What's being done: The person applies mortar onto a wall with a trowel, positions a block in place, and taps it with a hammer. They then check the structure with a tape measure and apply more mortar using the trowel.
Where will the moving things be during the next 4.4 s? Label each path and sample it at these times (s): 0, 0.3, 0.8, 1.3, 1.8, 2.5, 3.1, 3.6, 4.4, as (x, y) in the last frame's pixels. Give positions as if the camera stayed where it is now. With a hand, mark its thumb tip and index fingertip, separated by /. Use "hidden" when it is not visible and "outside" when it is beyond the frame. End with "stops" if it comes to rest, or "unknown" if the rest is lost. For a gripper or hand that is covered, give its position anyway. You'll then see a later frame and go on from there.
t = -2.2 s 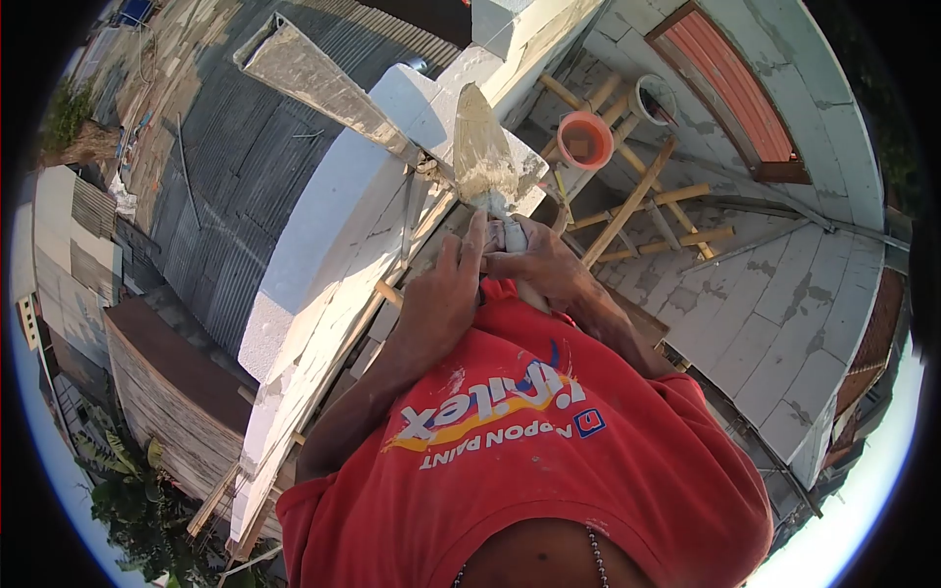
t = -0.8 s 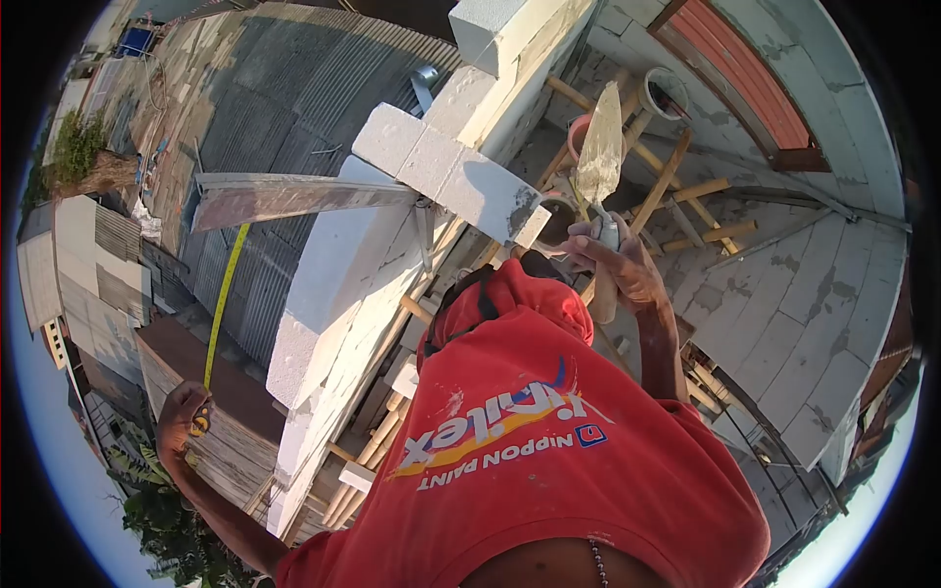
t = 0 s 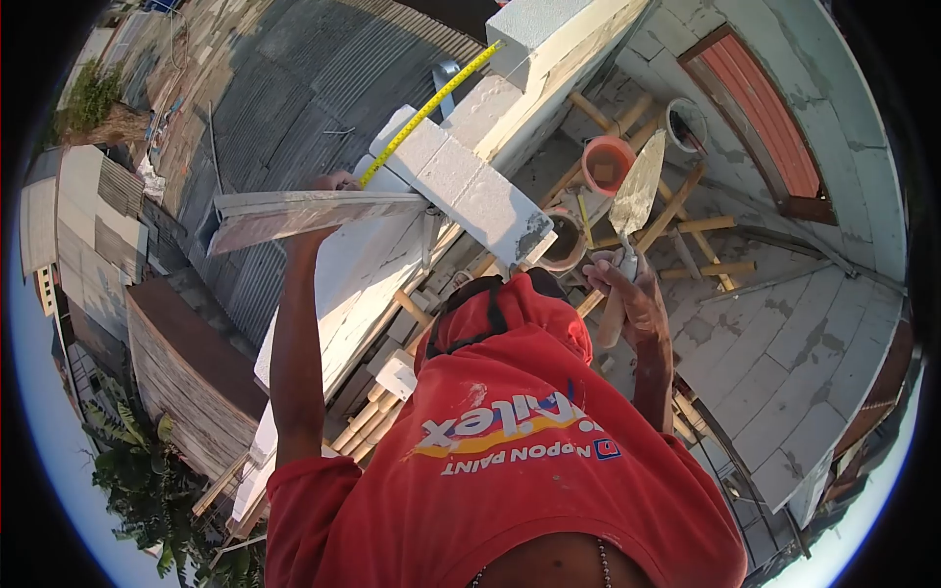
steel trowel with wooden handle: (632, 209) (630, 203) (628, 190) (627, 178) (666, 194) (629, 277) (643, 361) (618, 304) (591, 276)
yellow and black tape measure: (347, 188) (348, 186) (350, 189) (351, 191) (278, 265) (258, 385) (278, 341) (292, 309) hidden
left hand: (360, 195)/(354, 189) (362, 182)/(356, 185) (360, 184)/(356, 188) (361, 183)/(358, 191) (296, 218)/(306, 222) (285, 349)/(264, 329) (297, 321)/(266, 301) (307, 310)/(267, 281) (292, 310)/(257, 275)
right hand: (605, 263)/(606, 253) (605, 255)/(607, 247) (606, 244)/(607, 238) (611, 229)/(609, 224) (633, 236)/(638, 231) (596, 286)/(600, 284) (613, 367)/(614, 373) (593, 307)/(589, 312) (575, 265)/(570, 267)

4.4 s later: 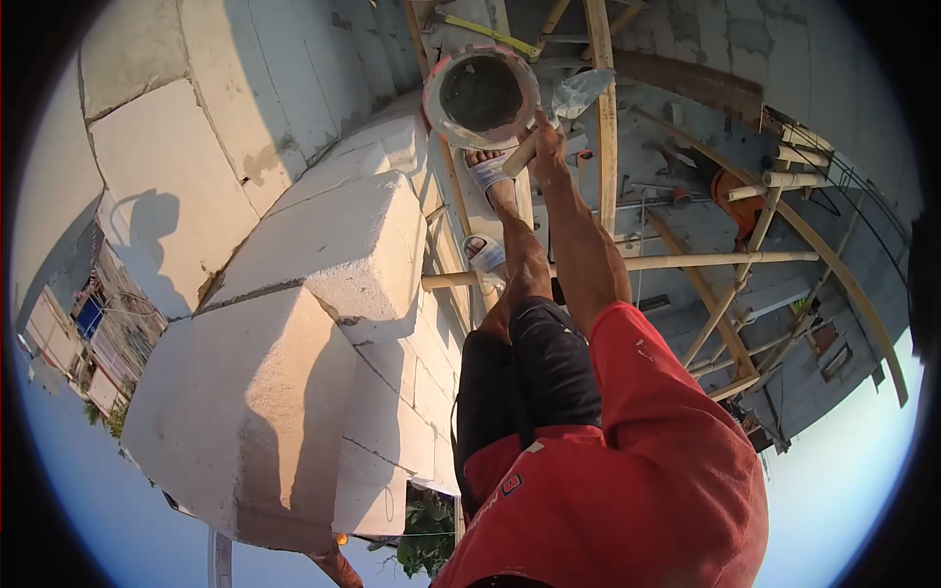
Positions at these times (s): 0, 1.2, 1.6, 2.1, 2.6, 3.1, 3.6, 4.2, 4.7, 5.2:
steel trowel with wooden handle: (570, 100) (759, 578) outside (759, 575) (685, 583) (635, 569) (598, 583) outside (429, 488) (422, 482)
mortar-crusted pink bucket: (481, 97) (661, 574) outside (731, 557) (667, 564) (605, 555) (575, 575) (591, 540) (635, 487) (591, 535)
left hand: (324, 530)/(286, 521) (668, 374)/(681, 359) (718, 363)/(724, 351) (729, 510)/(733, 505) (740, 374)/(742, 362) (662, 358)/(670, 321) (615, 548)/(618, 522) (622, 519)/(630, 504) (645, 502)/(654, 487) (614, 542)/(617, 530)
right hand: (534, 111)/(532, 116) outside/(731, 562) outside outside/(742, 573) outside/(689, 569) (631, 585)/(636, 563) outside/(615, 575) outside/(577, 578) (443, 486)/(426, 477) (435, 483)/(416, 475)

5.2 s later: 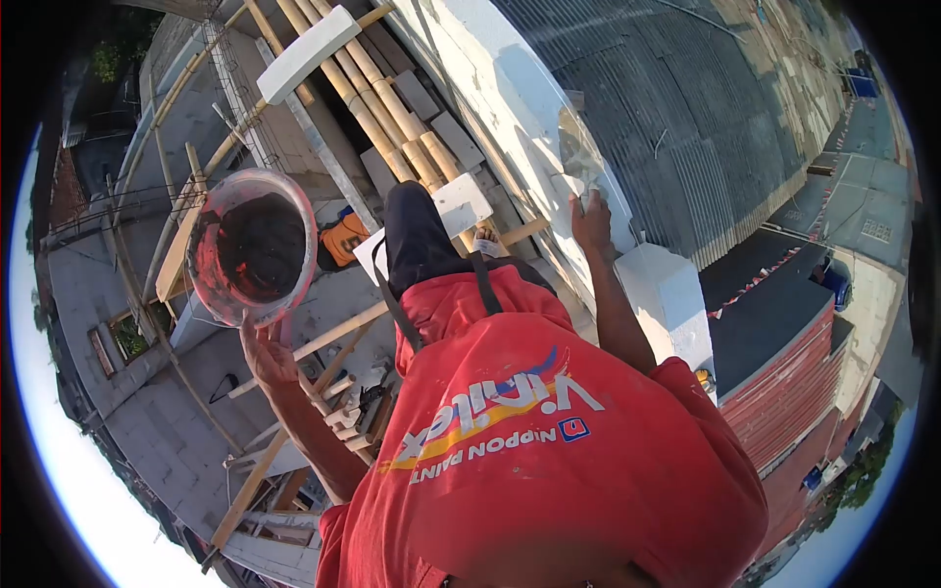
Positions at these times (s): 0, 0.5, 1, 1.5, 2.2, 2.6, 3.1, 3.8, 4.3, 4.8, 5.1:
steel trowel with wooden handle: (582, 165) (571, 160) (576, 161) (582, 229) (467, 84) (433, 55) (390, 51) (563, 226) (538, 221) (557, 190) (511, 177)
mortar-crusted pink bucket: (253, 247) (364, 124) (456, 93) (418, 66) (409, 53) (406, 42) (409, 35) (387, 45) (391, 40) (384, 46) (380, 47)
left hand: (246, 318)/(248, 305) (315, 164)/(312, 158) (397, 89)/(397, 89) (364, 55)/(370, 55) (365, 50)/(363, 53) (360, 43)/(354, 43) (352, 39)/(347, 43) (340, 34)/(339, 36) (348, 25)/(348, 28) (339, 33)/(340, 34) (338, 37)/(340, 40)
right hand: (570, 196)/(592, 189) (565, 199)/(586, 191) (555, 196)/(576, 196) (561, 229)/(552, 244) (455, 109)/(465, 128) (418, 83)/(429, 81) (392, 74)/(395, 97) (519, 214)/(526, 214) (502, 213)/(513, 230) (524, 177)/(536, 189) (480, 188)/(496, 196)

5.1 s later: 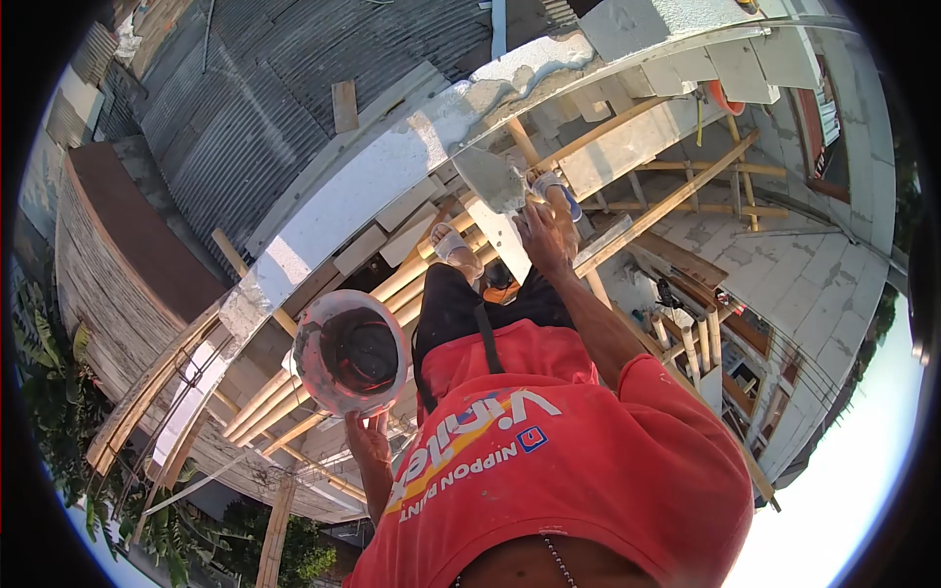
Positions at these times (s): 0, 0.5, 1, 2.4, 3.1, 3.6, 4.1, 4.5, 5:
steel trowel with wooden handle: (498, 184) (379, 323) (420, 374) (441, 191) (388, 326) (387, 353) (391, 385) (383, 322) (456, 181)
mortar-crusted pink bucket: (351, 354) (369, 345) (373, 354) (367, 350) (376, 352) (370, 365) (358, 363) (358, 366) (371, 366)
left hand: (351, 408)/(350, 398) (389, 398)/(374, 397) (396, 405)/(384, 405) (376, 406)/(366, 404) (397, 400)/(386, 403) (396, 416)/(384, 416) (393, 409)/(385, 412) (383, 415)/(380, 414) (388, 416)/(381, 416)
right hand: (516, 222)/(524, 202) (428, 327)/(426, 310) (453, 365)/(454, 352) (462, 226)/(462, 208) (435, 334)/(432, 313) (420, 355)/(425, 338) (415, 412)/(434, 388) (427, 332)/(431, 339) (479, 233)/(477, 220)

